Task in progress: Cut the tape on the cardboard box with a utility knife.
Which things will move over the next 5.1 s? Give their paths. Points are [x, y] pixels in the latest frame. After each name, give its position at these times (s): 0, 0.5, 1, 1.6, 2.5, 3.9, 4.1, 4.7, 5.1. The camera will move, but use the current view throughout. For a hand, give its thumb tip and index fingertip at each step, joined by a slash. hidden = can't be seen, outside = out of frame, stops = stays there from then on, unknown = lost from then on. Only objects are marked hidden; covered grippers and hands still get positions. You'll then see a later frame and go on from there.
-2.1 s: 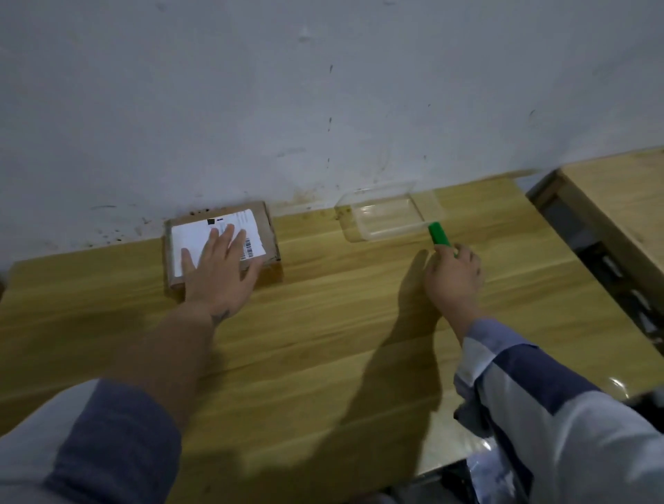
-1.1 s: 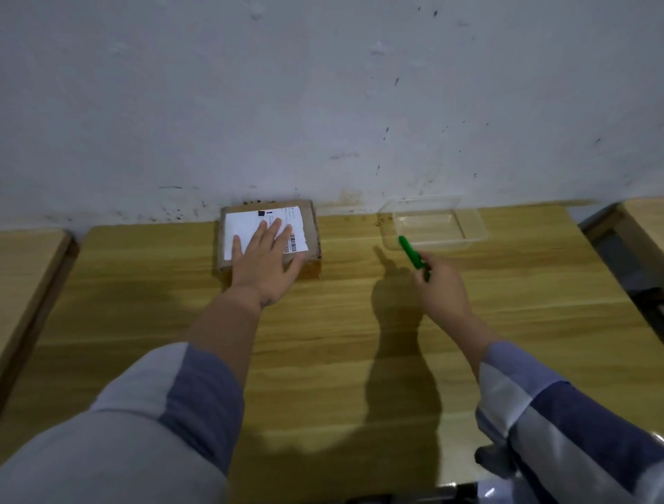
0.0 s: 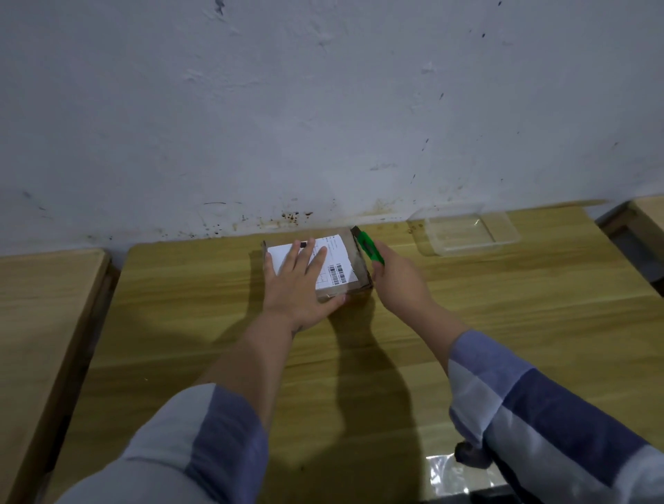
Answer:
cardboard box with white label: [316, 265] [315, 267] [315, 266] [315, 267] [326, 266] [323, 274] [325, 274] stops
green utility knife: [371, 249] [362, 249] [377, 290] [404, 287] [379, 250] [377, 265] [381, 272] [385, 313] [408, 318]
left hand: [349, 293]/[324, 243] [346, 291]/[322, 242] [349, 291]/[321, 241] [348, 295]/[320, 242] [328, 266]/[314, 235] [365, 314]/[334, 252] [363, 312]/[335, 253] [363, 312]/[334, 252] [369, 318]/[335, 254]
right hand: [377, 259]/[374, 237] [375, 264]/[368, 229] [397, 303]/[376, 274] [409, 299]/[413, 283] [359, 254]/[367, 253] [378, 263]/[371, 241] [379, 284]/[374, 246] [393, 313]/[373, 279] [400, 307]/[404, 271]

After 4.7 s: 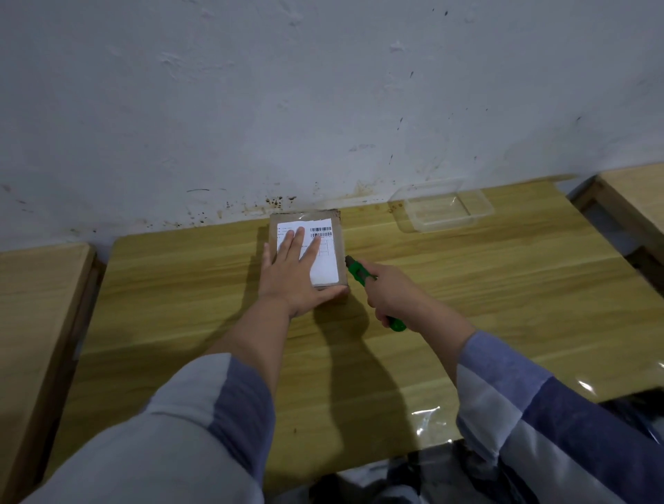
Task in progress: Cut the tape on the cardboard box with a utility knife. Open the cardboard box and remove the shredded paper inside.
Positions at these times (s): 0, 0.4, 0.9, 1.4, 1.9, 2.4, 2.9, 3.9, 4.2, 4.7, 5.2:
green utility knife: [367, 283] [388, 283] [356, 253] [344, 252] [322, 271] [310, 272] [325, 270] [386, 261] [420, 258] [409, 253] [378, 229]
left hand: [348, 285]/[317, 232] [353, 290]/[319, 233] [309, 292]/[283, 238] [313, 285]/[284, 238] [312, 287]/[283, 239] [307, 287]/[282, 239] [310, 286]/[281, 239] [313, 288]/[283, 241] [333, 279]/[292, 234] [359, 265]/[319, 225] [355, 261]/[318, 221]
right hand: [376, 284]/[356, 254] [382, 277]/[384, 244] [336, 276]/[344, 241] [346, 256]/[341, 243] [329, 261]/[319, 257] [333, 273]/[313, 265] [350, 271]/[327, 263] [405, 255]/[388, 246] [424, 257]/[415, 241] [411, 261]/[415, 242] [373, 236]/[386, 232]

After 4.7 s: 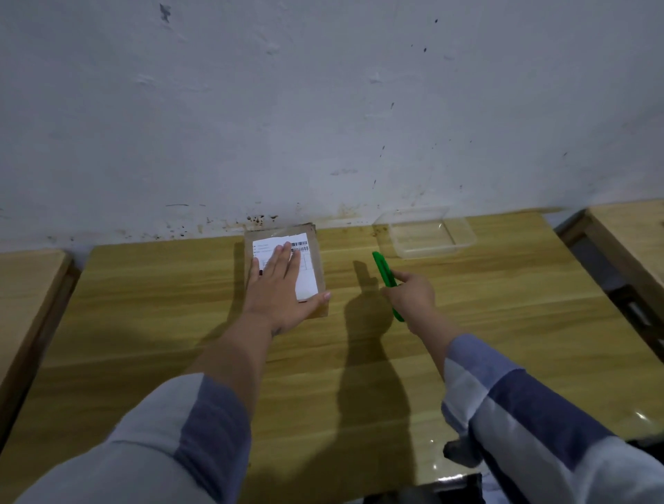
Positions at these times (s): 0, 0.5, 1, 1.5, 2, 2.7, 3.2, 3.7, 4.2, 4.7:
cardboard box with white label: [286, 270] [284, 272] [286, 275] [283, 285] [286, 299] [289, 306] [290, 308] [294, 308] [290, 309] [294, 317]
green utility knife: [388, 279] [360, 246] [360, 267] stops
left hand: [330, 292]/[296, 246] [327, 287]/[295, 243] [329, 291]/[295, 243] [292, 318]/[270, 268] [266, 354]/[218, 302] [267, 366]/[220, 312] [271, 367]/[217, 314] [260, 372]/[222, 318] [248, 365]/[222, 329] [245, 341]/[212, 301]
right hand: [387, 289]/[393, 269] [353, 259]/[367, 256] [305, 233]/[299, 223] [324, 266]/[323, 253] [326, 323]/[333, 302] [300, 350]/[297, 337] [301, 355]/[294, 340] [260, 357]/[255, 347] [279, 364]/[278, 323] [333, 320]/[330, 285]

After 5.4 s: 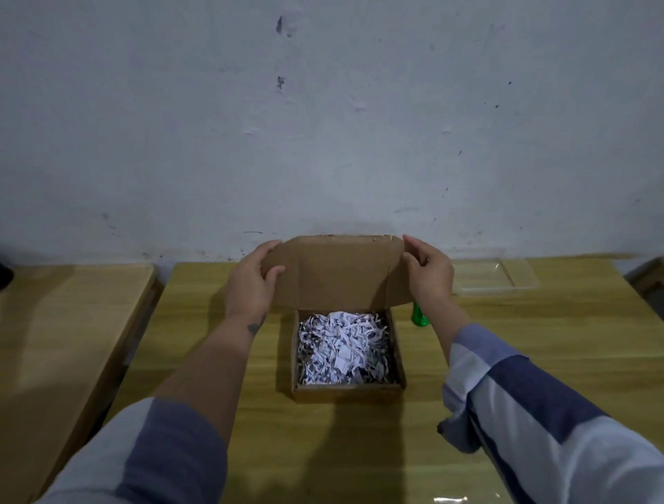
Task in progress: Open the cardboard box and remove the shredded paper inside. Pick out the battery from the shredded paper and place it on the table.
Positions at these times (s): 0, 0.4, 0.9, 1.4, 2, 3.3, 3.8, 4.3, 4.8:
bunch of white shredded paper: [344, 349] [344, 349] [344, 349] [345, 346] [347, 353] [527, 343] [520, 375] [524, 383] [533, 385]
left hand: [283, 265]/[282, 242] [284, 263]/[281, 236] [342, 322]/[337, 289] [339, 374]/[335, 315] [332, 381]/[336, 325] [530, 374]/[525, 328] [532, 401]/[506, 326] [512, 384]/[511, 363] [540, 387]/[536, 359]
right hand: [408, 253]/[405, 237] [401, 254]/[404, 233] [374, 307]/[361, 290] [353, 371]/[353, 316] [359, 357]/[350, 322] [556, 360]/[538, 317] [570, 391]/[546, 337] [581, 365]/[575, 376] [564, 362]/[555, 352]

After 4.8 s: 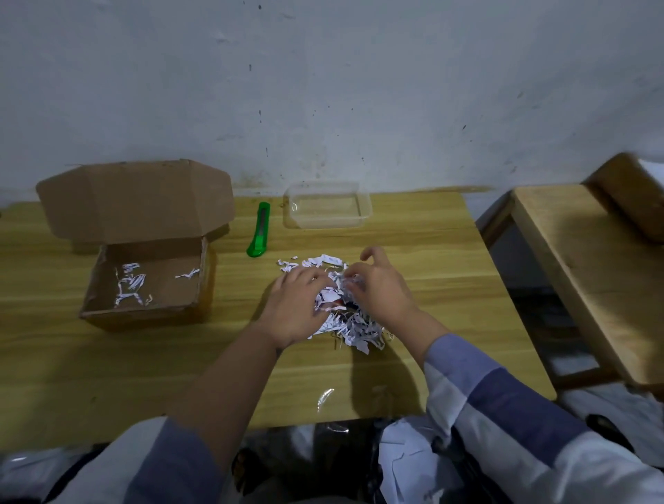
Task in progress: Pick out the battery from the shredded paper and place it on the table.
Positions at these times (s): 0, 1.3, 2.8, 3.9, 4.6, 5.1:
mint green battery pack: hidden [328, 277] [406, 239] [419, 252] stops
mint green battery pack: hidden [347, 310] [347, 310] [327, 302] [346, 286] [344, 243]
left hand: [329, 303]/[335, 280] [312, 304]/[309, 278] [336, 273]/[344, 279] [315, 286]/[322, 284] [308, 295]/[318, 283] [346, 270]/[341, 254]
right hand: [348, 280]/[348, 272] [333, 275]/[336, 267] [404, 237]/[408, 234] [334, 303]/[331, 299] [334, 287]/[349, 276] [338, 238]/[353, 232]

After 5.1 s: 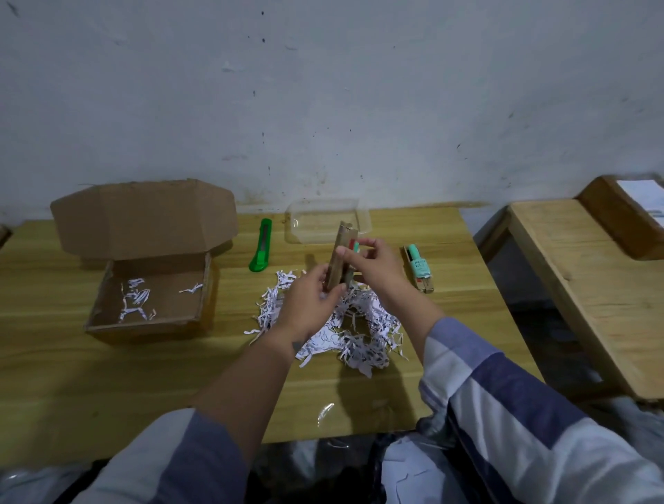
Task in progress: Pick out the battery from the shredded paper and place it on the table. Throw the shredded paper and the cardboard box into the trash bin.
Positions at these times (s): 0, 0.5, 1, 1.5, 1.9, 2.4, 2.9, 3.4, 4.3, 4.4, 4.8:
bunch of white shredded paper: [334, 322] [330, 319] [329, 319] [328, 321] [319, 309] [350, 318] [449, 323] [521, 486] outside outside outside
mint green battery pack: [342, 257] [415, 253] [429, 256] [433, 265] stops
left hand: [345, 283]/[340, 267] [366, 304]/[360, 281] [364, 306]/[357, 287] [325, 311]/[315, 279] [317, 346]/[310, 265] [321, 319]/[342, 294] [435, 353]/[439, 330] outside outside/[447, 493] outside [522, 487]/[522, 472]
right hand: [337, 251]/[352, 245] [408, 250]/[424, 237] [430, 254]/[435, 247] [340, 351]/[345, 290] [323, 336]/[324, 268] [367, 321]/[366, 295] [466, 357]/[474, 327] outside [486, 498]/[466, 498] outside [560, 481]/[551, 482]

